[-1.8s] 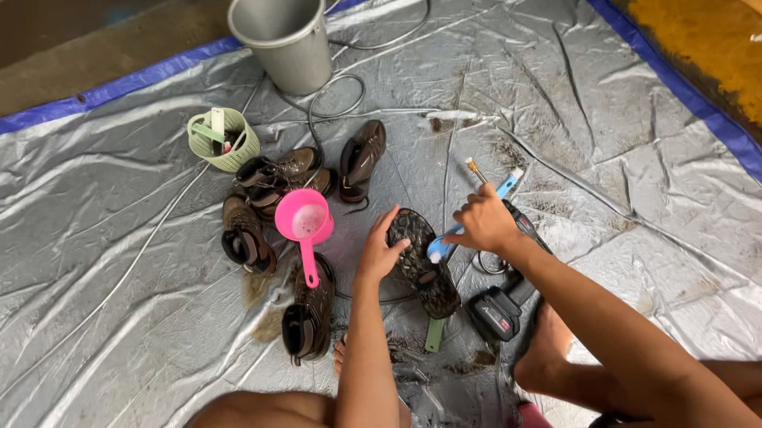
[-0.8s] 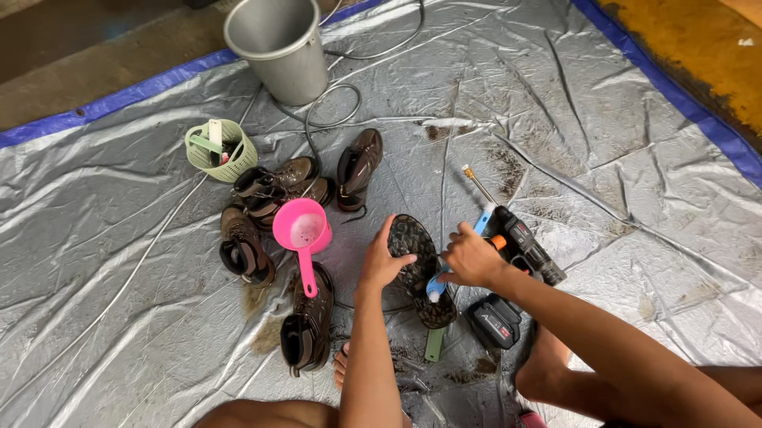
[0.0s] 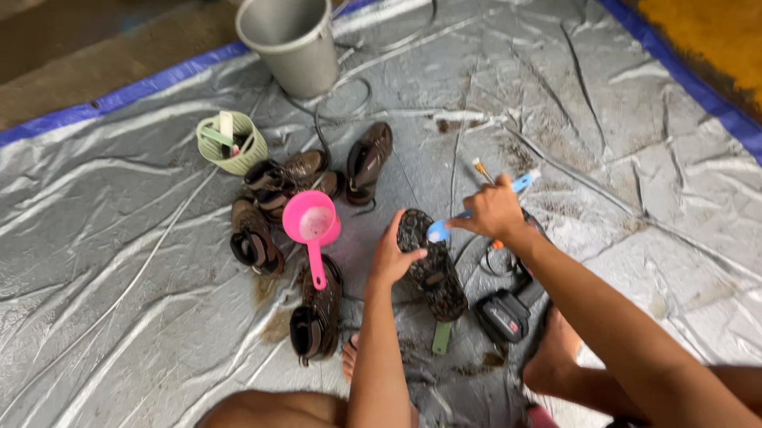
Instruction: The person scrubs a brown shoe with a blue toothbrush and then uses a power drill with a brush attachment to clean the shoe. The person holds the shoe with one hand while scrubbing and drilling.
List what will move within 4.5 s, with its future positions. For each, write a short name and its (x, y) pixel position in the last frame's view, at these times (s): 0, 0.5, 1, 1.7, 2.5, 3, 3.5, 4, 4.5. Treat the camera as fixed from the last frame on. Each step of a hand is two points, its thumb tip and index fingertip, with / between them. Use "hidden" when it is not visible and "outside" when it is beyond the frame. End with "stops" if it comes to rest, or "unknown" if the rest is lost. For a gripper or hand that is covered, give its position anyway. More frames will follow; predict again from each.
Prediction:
brown hiking shoe: (430, 264) (434, 259) (440, 252) (435, 247) (423, 228) (395, 225) (385, 230) (388, 224) (390, 224)
blue toothbrush: (480, 208) (459, 221) (471, 224) stops
black cordless drill-style washer gun: (524, 262) (524, 262) (524, 262) (549, 245) (515, 186) (497, 198) (493, 235) (512, 234) (529, 209)
left hand: (427, 253)/(402, 208) (439, 245)/(399, 221) (452, 274)/(417, 241) (442, 265)/(426, 238) (407, 247)/(387, 229) (399, 238)/(365, 210) (385, 239)/(351, 212) (380, 242)/(346, 212) (380, 242)/(346, 212)
right hand: (440, 232)/(471, 217) (461, 236)/(461, 223) (463, 248)/(460, 245) (521, 276)/(547, 284) (486, 215)/(496, 222) (512, 211)/(528, 196) (505, 230)/(519, 218) (532, 227)/(545, 213) (546, 218)/(561, 207)

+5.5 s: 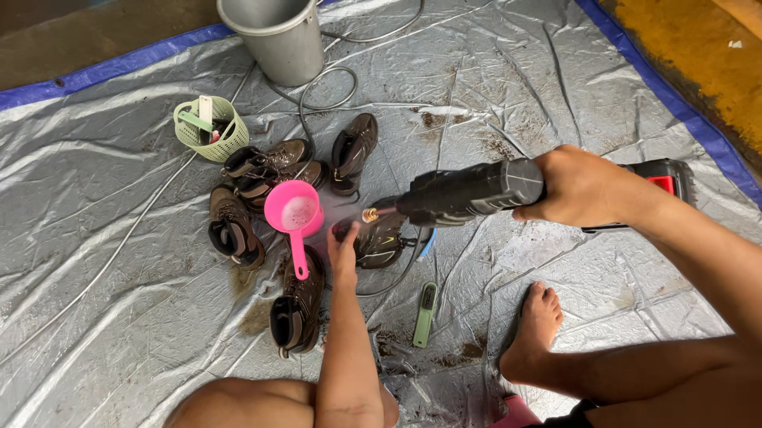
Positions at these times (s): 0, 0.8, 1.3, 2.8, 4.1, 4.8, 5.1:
brown hiking shoe: (375, 238) (379, 229) (381, 229) (360, 228) (371, 201) (377, 207) (378, 214)
black cordless drill-style washer gun: (498, 190) (521, 199) (524, 199) (448, 216) (511, 175) (505, 196) (506, 203)
left hand: (355, 224)/(342, 221) (365, 231)/(340, 232) (353, 221)/(342, 236) (358, 244)/(335, 244) (376, 230)/(346, 208) (372, 198)/(365, 202) (375, 197)/(370, 198)
right hand: (518, 218)/(527, 205) (546, 231)/(549, 220) (549, 233)/(548, 220) (469, 234)/(472, 221) (535, 204)/(557, 195) (526, 224)/(549, 216) (540, 220)/(524, 209)

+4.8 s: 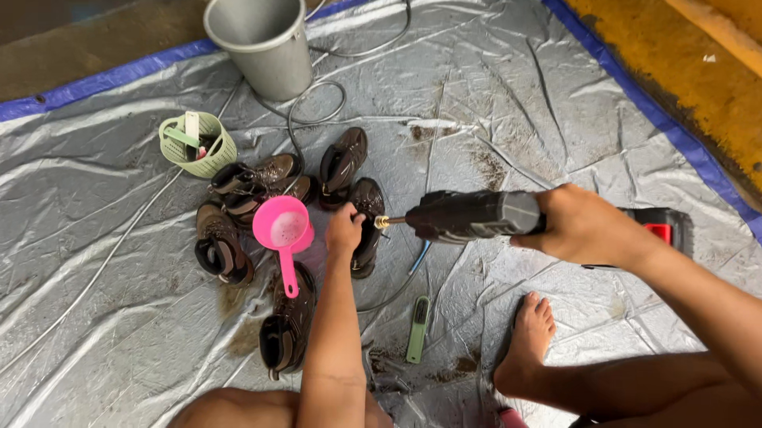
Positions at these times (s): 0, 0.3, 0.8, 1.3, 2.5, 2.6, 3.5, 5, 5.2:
brown hiking shoe: (367, 224) (369, 230) (369, 236) (363, 246) (374, 227) (374, 229) (375, 195) stops
black cordless drill-style washer gun: (494, 215) (496, 223) (477, 240) (467, 296) (449, 287) (452, 288) (478, 252) (493, 273) (503, 271)
left hand: (362, 215)/(355, 219) (365, 213)/(360, 214) (370, 215)/(360, 212) (369, 227)/(372, 227) (379, 248)/(382, 220) (377, 249)/(380, 218) (384, 244)/(383, 208) (411, 231)/(401, 200) (409, 226)/(397, 195)
right hand: (516, 244)/(539, 236) (530, 240)/(513, 229) (505, 264)/(503, 247) (504, 305)/(482, 284) (480, 286)/(463, 275) (485, 287)/(466, 274) (519, 279)/(495, 247) (544, 295)/(521, 268) (541, 296)/(525, 263)

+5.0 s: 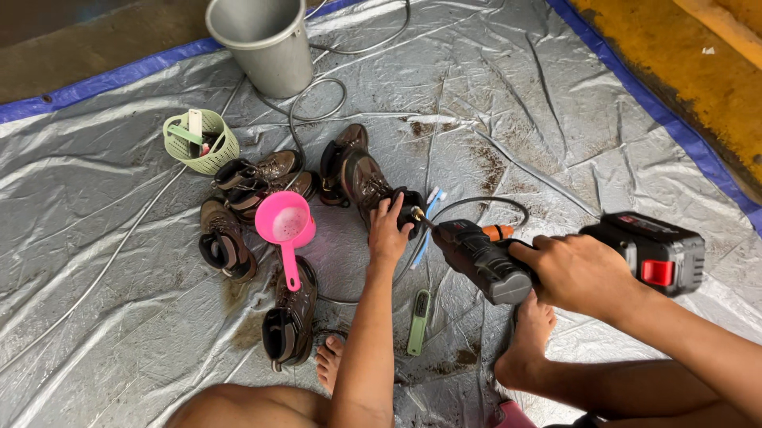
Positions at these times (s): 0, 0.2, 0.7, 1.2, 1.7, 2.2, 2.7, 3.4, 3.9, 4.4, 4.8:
black cordless drill-style washer gun: (491, 262) (500, 259) (512, 260) (518, 258) (514, 272) (511, 266) (511, 250) (459, 253) (477, 237) (497, 237) (493, 230)
left hand: (411, 223)/(401, 193) (409, 219)/(397, 189) (399, 218)/(390, 188) (361, 228)/(377, 193) (363, 228)/(376, 193) stops
right hand: (541, 283)/(518, 256) (537, 283)/(522, 251) (549, 281)/(530, 253) (569, 278)/(548, 264) (566, 288)/(531, 267) (556, 283)/(543, 274) (557, 276)/(530, 240) (503, 252)/(474, 244) (517, 237)/(497, 227) (552, 236)/(523, 231) (542, 240)/(509, 212)

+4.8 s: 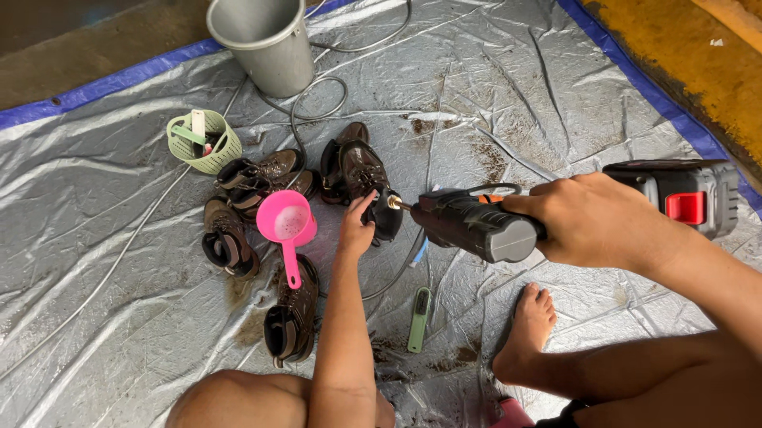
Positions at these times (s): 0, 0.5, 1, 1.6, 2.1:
black cordless drill-style washer gun: (488, 227) (493, 235) (494, 226) (489, 232) (518, 215)
left hand: (368, 223)/(376, 191) (367, 226)/(377, 191) (365, 226)/(374, 192) (368, 226)/(374, 191) (375, 207)/(320, 192)
right hand: (537, 237)/(504, 209) (552, 241)/(509, 222) (548, 240)/(509, 216) (547, 244)/(506, 218) (574, 234)/(543, 216)

